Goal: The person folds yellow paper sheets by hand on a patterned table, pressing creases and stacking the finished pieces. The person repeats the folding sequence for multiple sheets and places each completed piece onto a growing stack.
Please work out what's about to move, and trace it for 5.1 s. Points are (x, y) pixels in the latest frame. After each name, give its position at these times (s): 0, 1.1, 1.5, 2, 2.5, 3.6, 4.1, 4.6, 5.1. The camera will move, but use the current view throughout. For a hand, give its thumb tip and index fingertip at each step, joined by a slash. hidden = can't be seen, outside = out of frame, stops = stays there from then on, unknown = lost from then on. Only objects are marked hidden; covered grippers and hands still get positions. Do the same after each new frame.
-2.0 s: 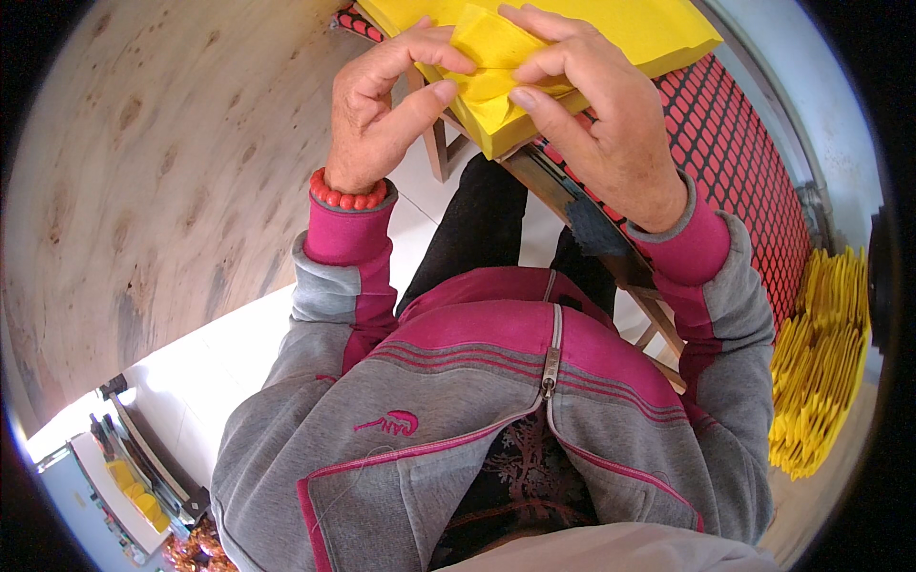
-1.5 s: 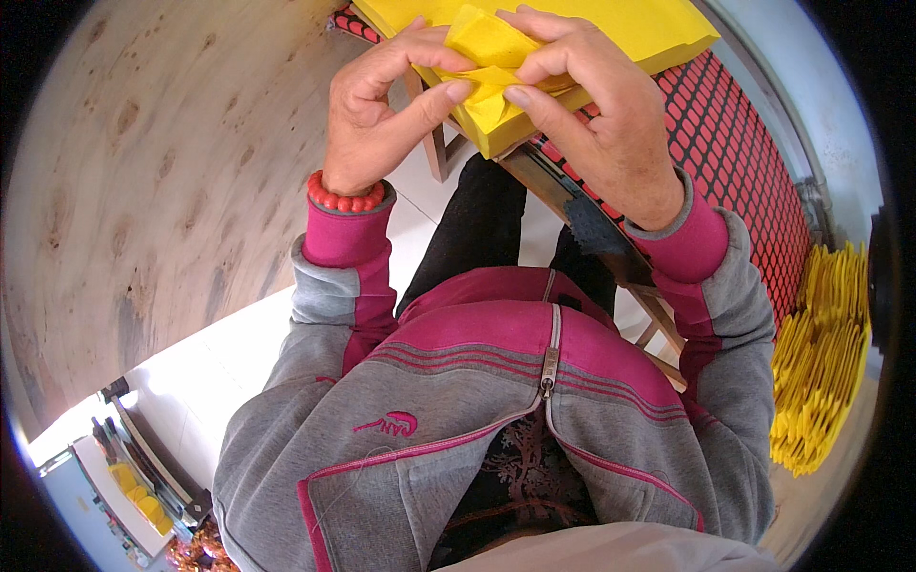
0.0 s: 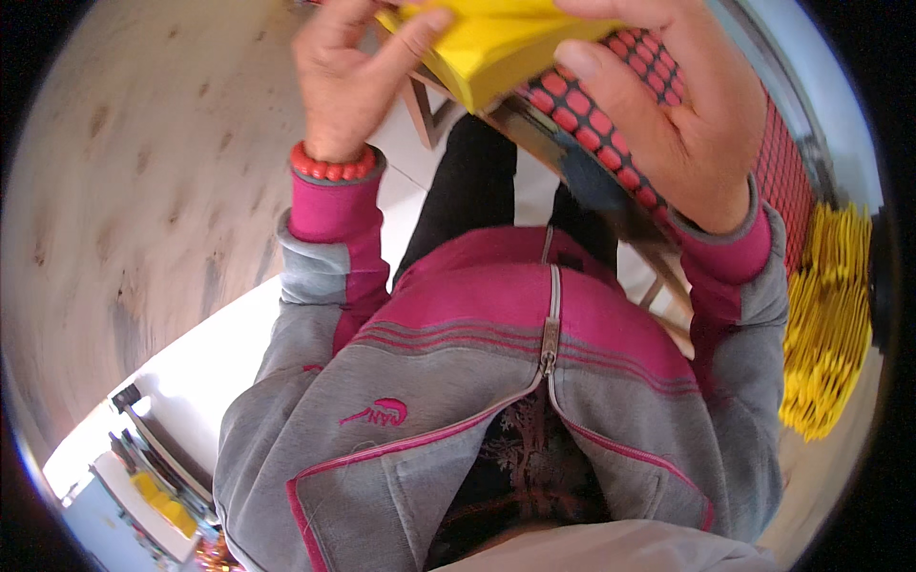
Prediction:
bunch of yellow paper sheets: (494, 17) (502, 10) outside outside outside outside stops
left hand: (427, 21)/outside (391, 12)/(415, 1) (435, 37)/(451, 18) (425, 38)/(440, 28) (402, 33)/(429, 22) (419, 31)/(422, 22) (416, 26)/(413, 14) (410, 35)/(410, 18) (411, 51)/(415, 18)
right hand: (568, 75)/(568, 33) (593, 205)/(597, 191) (565, 249)/(567, 227) (498, 70)/(473, 41) (501, 55)/(484, 36) (494, 51)/(497, 24) (487, 49)/(503, 13) (487, 46)/(494, 25) (493, 43)/(499, 23)

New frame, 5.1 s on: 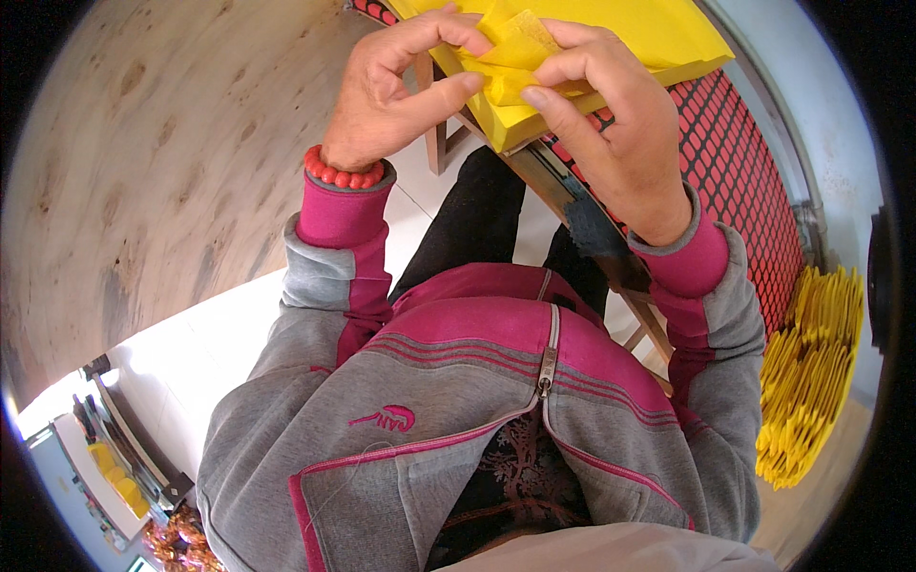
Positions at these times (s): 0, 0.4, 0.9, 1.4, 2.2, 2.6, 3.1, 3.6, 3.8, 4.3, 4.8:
bunch of yellow paper sheets: (522, 40) (523, 39) (521, 35) (521, 39) (524, 40) (523, 41) (536, 47) (502, 95) (504, 92) (553, 58) (576, 40)
left hand: (454, 81)/(465, 50) (464, 77)/(470, 50) (470, 60)/(471, 44) (458, 69)/(463, 44) (468, 62)/(471, 46) (471, 62)/(474, 49) (492, 68)/(490, 56) (471, 21)/(454, 14) (463, 21)/(467, 17) (452, 49)/(478, 42) (474, 49)/(511, 51)
right hand: (538, 93)/(547, 74) (539, 90)/(548, 73) (536, 93)/(550, 67) (538, 98)/(552, 78) (535, 92)/(551, 78) (541, 97)/(558, 81) (557, 85)/(583, 61) (574, 254)/(579, 241) (580, 247)/(588, 226) (594, 241)/(597, 223) (578, 270)/(584, 250)

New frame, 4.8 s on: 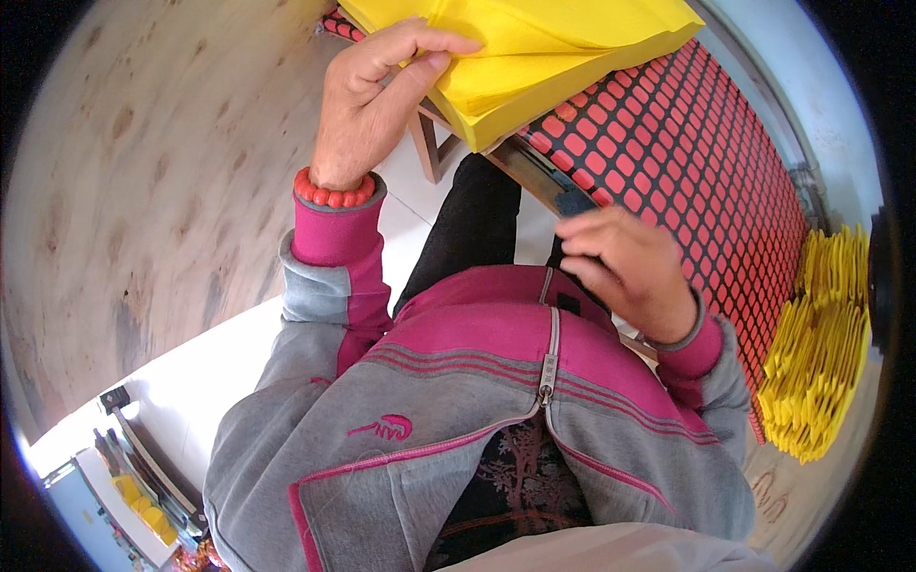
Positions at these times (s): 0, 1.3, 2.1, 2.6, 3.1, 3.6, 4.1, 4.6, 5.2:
bunch of yellow paper sheets: (530, 31) (482, 38) stops
left hand: (432, 57)/(468, 53) (432, 67)/(434, 55) (432, 77)/(434, 56) (426, 69)/(431, 50) (432, 79)/(436, 63) (430, 73)/(434, 55) (431, 86)/(438, 61) (421, 59)/(420, 48) (423, 95)/(446, 70)
right hand: (568, 261)/(570, 239) (504, 92)/(513, 64) (505, 92)/(521, 66) (505, 94)/(515, 74) (510, 92)/(521, 71) (505, 90)/(511, 70) (505, 91)/(515, 71) stops

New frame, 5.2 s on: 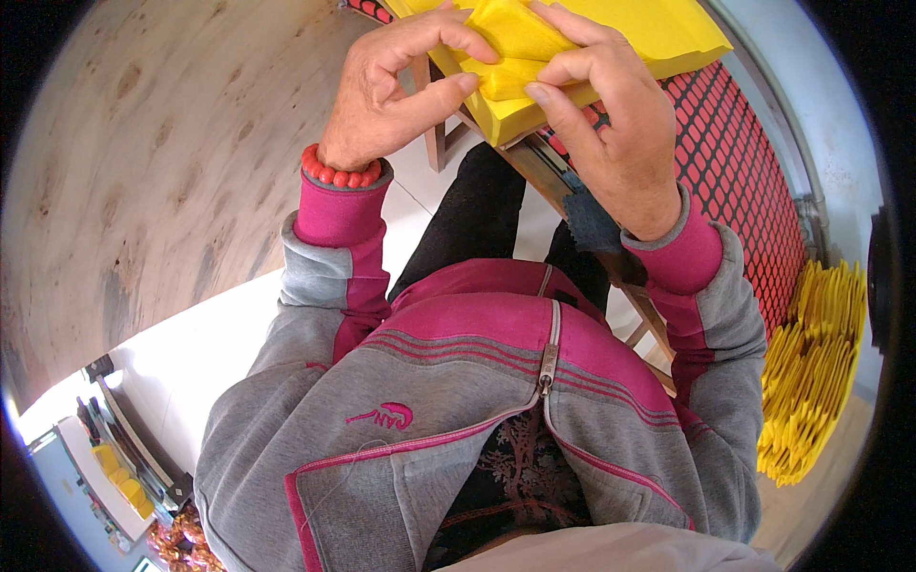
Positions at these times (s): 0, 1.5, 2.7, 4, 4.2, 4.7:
bunch of yellow paper sheets: (518, 34) (488, 74) (565, 36) (516, 36) stops
left hand: (449, 81)/(476, 58) (433, 39)/(456, 27) (473, 87)/(496, 53) (463, 58)/(473, 43) (463, 53)/(473, 39) (444, 70)/(463, 44)
right hand: (539, 87)/(556, 70) (592, 260)/(600, 245) (569, 274)/(576, 254) (537, 94)/(543, 66) (531, 91)/(539, 73) (535, 94)/(547, 77)

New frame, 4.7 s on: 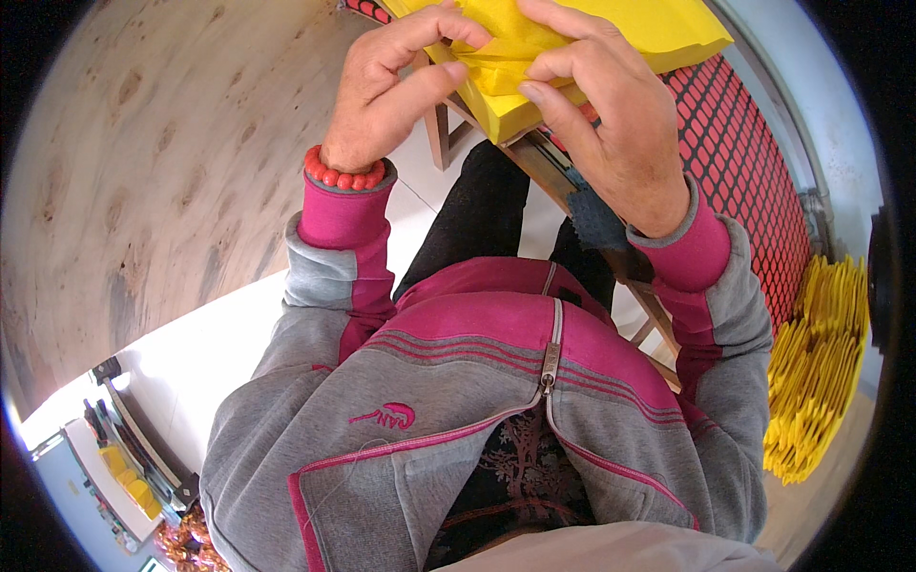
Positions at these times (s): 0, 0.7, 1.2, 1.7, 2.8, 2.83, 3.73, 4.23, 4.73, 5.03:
left hand: (444, 68)/(463, 42) (461, 56)/(468, 37) (432, 59)/(454, 36) (432, 69)/(461, 40) (458, 72)/(470, 49) (459, 73)/(470, 50) (453, 66)/(468, 44) (456, 62)/(467, 46) (470, 68)/(473, 50) (486, 66)/(482, 55)

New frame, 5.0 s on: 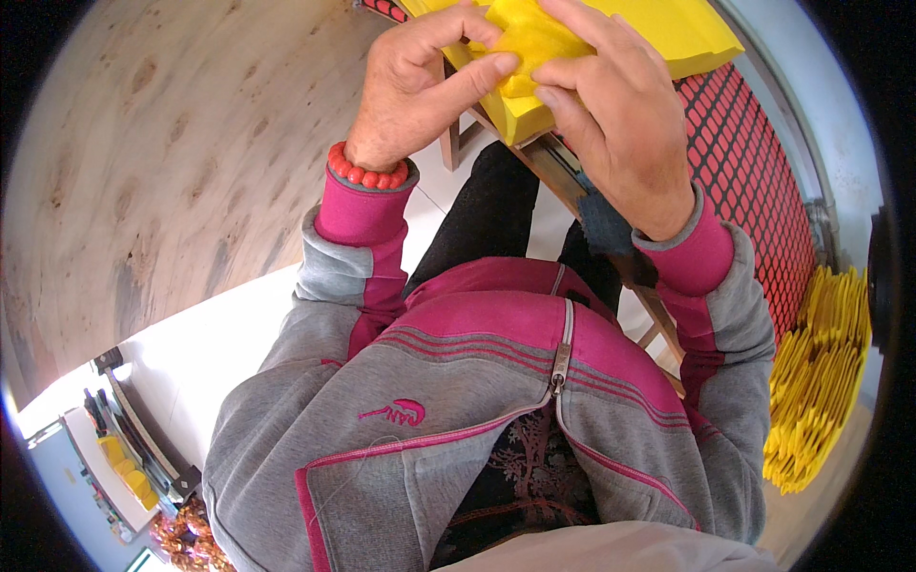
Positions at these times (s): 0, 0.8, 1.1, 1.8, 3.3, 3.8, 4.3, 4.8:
bunch of yellow paper sheets: (535, 36) (564, 63) (514, 85) (574, 42) (548, 23) (532, 35) stops
left hand: (504, 68)/(501, 57) (498, 51)/(493, 47) (472, 12)/(469, 3) (481, 48)/(500, 41) (479, 68)/(497, 57) (486, 58)/(487, 48) (480, 69)/(489, 53) (502, 58)/(496, 56)
right hand: (546, 82)/(558, 66) (614, 64)/(645, 49) (561, 305)/(568, 287) (610, 240)/(612, 232) (554, 93)/(562, 77) (547, 96)/(559, 79) (553, 94)/(563, 75) (555, 96)/(573, 72)

